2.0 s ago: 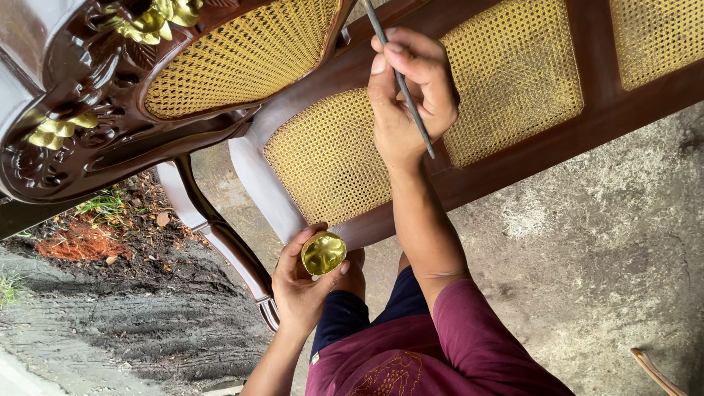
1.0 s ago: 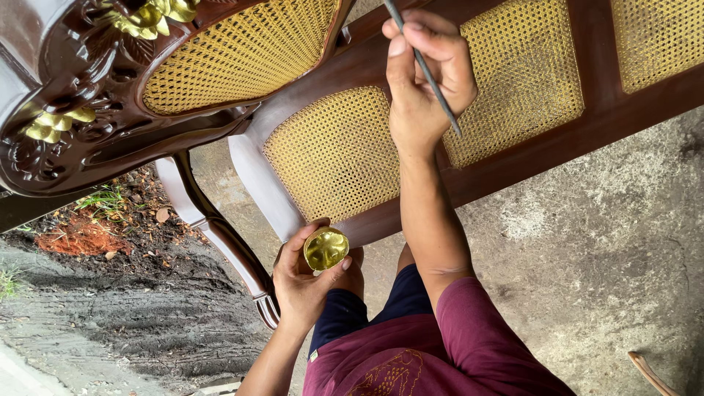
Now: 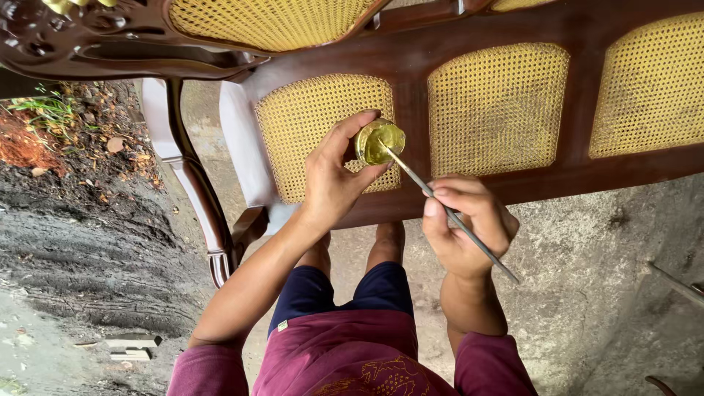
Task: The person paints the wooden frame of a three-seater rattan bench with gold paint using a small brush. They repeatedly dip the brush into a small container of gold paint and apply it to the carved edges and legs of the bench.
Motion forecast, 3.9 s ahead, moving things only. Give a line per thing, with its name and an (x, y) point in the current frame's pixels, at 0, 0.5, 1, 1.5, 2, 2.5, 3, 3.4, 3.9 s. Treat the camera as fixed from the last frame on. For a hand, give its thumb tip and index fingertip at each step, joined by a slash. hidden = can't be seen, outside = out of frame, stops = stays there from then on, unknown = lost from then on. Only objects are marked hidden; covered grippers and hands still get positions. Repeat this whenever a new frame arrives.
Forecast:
small jar of gold paint: (380, 142) (380, 145) (378, 142) (365, 135) (349, 140) (329, 157) stops
thin gray paintbrush: (440, 202) (430, 193) (453, 183) (468, 162) (511, 41) (485, 14) (491, 11) (491, 10) (506, 18)
left hand: (387, 162)/(371, 112) (388, 162)/(371, 114) (387, 162)/(368, 113) (382, 156)/(356, 104) (365, 161)/(340, 110) (346, 175)/(321, 131) stops
right hand: (430, 196)/(445, 193) (415, 181)/(429, 178) (449, 176)/(454, 179) (480, 162)/(480, 161) (507, 69)/(529, 63) (476, 14)/(492, 10) (483, 8)/(499, 4) (486, 7)/(498, 4) (496, 20)/(516, 16)

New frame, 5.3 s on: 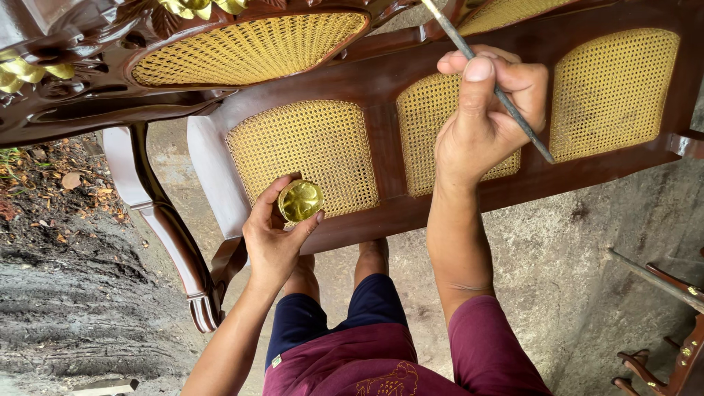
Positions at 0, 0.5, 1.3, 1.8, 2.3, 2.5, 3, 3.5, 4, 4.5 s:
thin gray paintbrush: (484, 73) (476, 69) (483, 57) (480, 56) (471, 62) (472, 61) (467, 64) (468, 71) (467, 72) (484, 60)
right hand: (481, 65)/(485, 74) (481, 63)/(482, 73) (493, 56)/(489, 66) (493, 56)/(484, 65) (474, 65)/(479, 63) (475, 63)/(480, 62) (471, 68)/(474, 66) (457, 78)/(475, 75) (454, 70)/(474, 64) (470, 65)/(488, 61)

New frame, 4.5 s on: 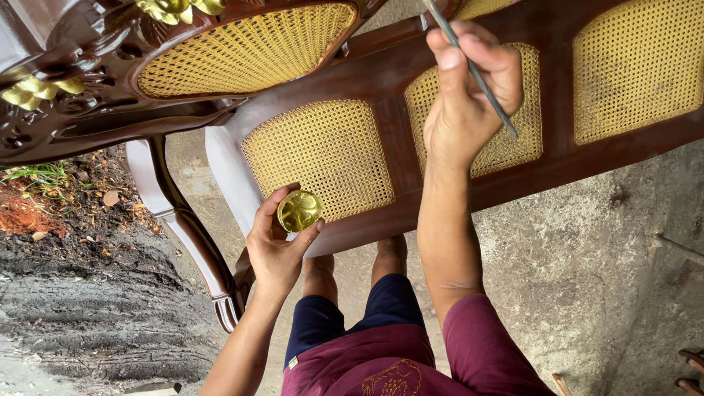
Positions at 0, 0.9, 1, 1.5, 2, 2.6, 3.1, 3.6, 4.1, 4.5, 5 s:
small jar of gold paint: (299, 211) (300, 209) (301, 209) (300, 210) (300, 211) (300, 211) (300, 211) (300, 214) (299, 216) (310, 238) (317, 258)
thin gray paintbrush: (460, 48) (443, 51) (443, 60) (434, 56) (441, 56) (445, 46) (449, 52) (434, 75) (428, 177) (454, 189) (457, 193)
left hand: (319, 223)/(288, 187) (319, 223)/(290, 187) (320, 223)/(289, 187) (320, 223)/(290, 188) (320, 223)/(289, 186) (320, 223)/(289, 187) (320, 225)/(290, 189) (320, 224)/(288, 190) (320, 225)/(284, 196) (330, 248)/(297, 220) (336, 267)/(304, 243)
right hand: (447, 55)/(465, 49) (434, 62)/(452, 58) (432, 66)/(450, 63) (423, 64)/(440, 60) (425, 61)/(442, 56) (434, 54)/(449, 50) (442, 52)/(457, 45) (438, 86)/(450, 80) (433, 180)/(437, 172) (452, 190)/(455, 180) (461, 195)/(459, 186)

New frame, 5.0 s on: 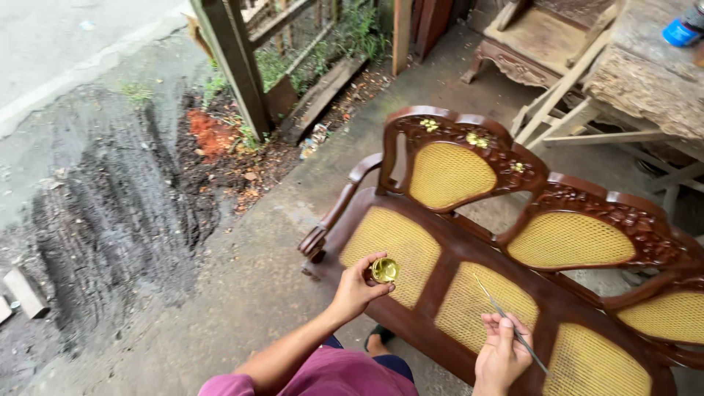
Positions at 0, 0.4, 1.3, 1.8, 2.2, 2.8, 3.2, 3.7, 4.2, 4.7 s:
small jar of gold paint: (383, 271) (363, 261) (377, 254) (374, 251) (376, 252) (378, 245) (381, 253) stops
thin gray paintbrush: (505, 317) (515, 320) (504, 309) (496, 286) (490, 289) (454, 303) (414, 301) (413, 303) (414, 309) (432, 309)
left hand: (390, 287)/(384, 254) (372, 275)/(364, 245) (385, 272)/(381, 239) (383, 267)/(375, 236) (382, 269)/(376, 237) (384, 265)/(377, 230) (387, 269)/(381, 234) stops
right hand: (507, 320)/(509, 314) (517, 321)/(521, 316) (513, 308)/(511, 311) (499, 287)/(500, 286) (494, 291)/(492, 292) (446, 301)/(458, 298) (405, 291)/(415, 292) (404, 287)/(413, 297) (405, 298)/(416, 302) (430, 315)/(438, 311)

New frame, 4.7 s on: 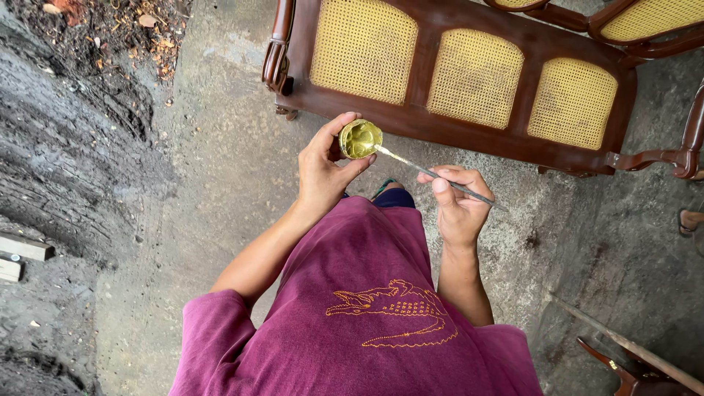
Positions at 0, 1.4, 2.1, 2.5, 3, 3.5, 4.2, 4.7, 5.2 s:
small jar of gold paint: (360, 139) (382, 121) (440, 42) outside outside outside outside stops
thin gray paintbrush: (438, 177) (470, 154) (499, 70) (528, 20) (545, 1) outside outside outside outside
left hand: (374, 156)/(355, 112) (398, 141)/(378, 91) (449, 64)/(440, 16) (486, 7)/outside outside outside outside stops
right hand: (438, 183)/(445, 176) (474, 156)/(476, 145) (509, 78)/(512, 67) (535, 28)/(536, 19) (552, 6)/(554, 1) outside outside outside outside

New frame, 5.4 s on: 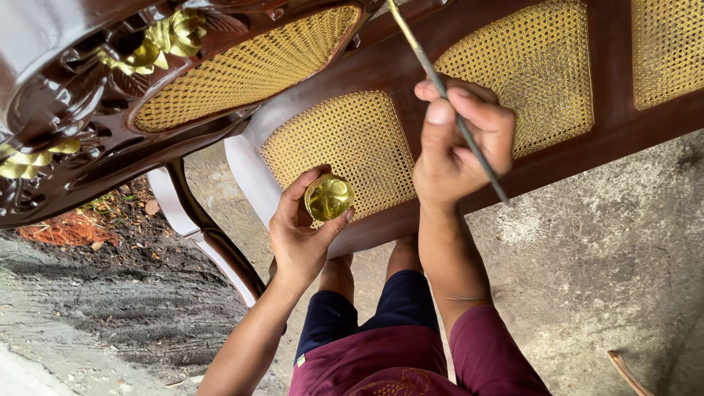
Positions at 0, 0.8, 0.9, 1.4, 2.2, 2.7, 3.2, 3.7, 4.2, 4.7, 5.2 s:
thin gray paintbrush: (442, 90) (468, 79) (465, 77) (466, 80) (454, 81) (446, 71) (438, 74) (454, 71) (443, 69) (446, 73) (454, 72)
right hand: (438, 100)/(456, 93) (457, 63)/(482, 70) (455, 62)/(480, 69) (456, 64)/(481, 66) (453, 100)/(473, 88) (438, 88)/(457, 76) (436, 89)/(455, 79) (445, 88)/(464, 79) (439, 84)/(458, 74) (446, 88)/(464, 80) (450, 83)/(465, 76)

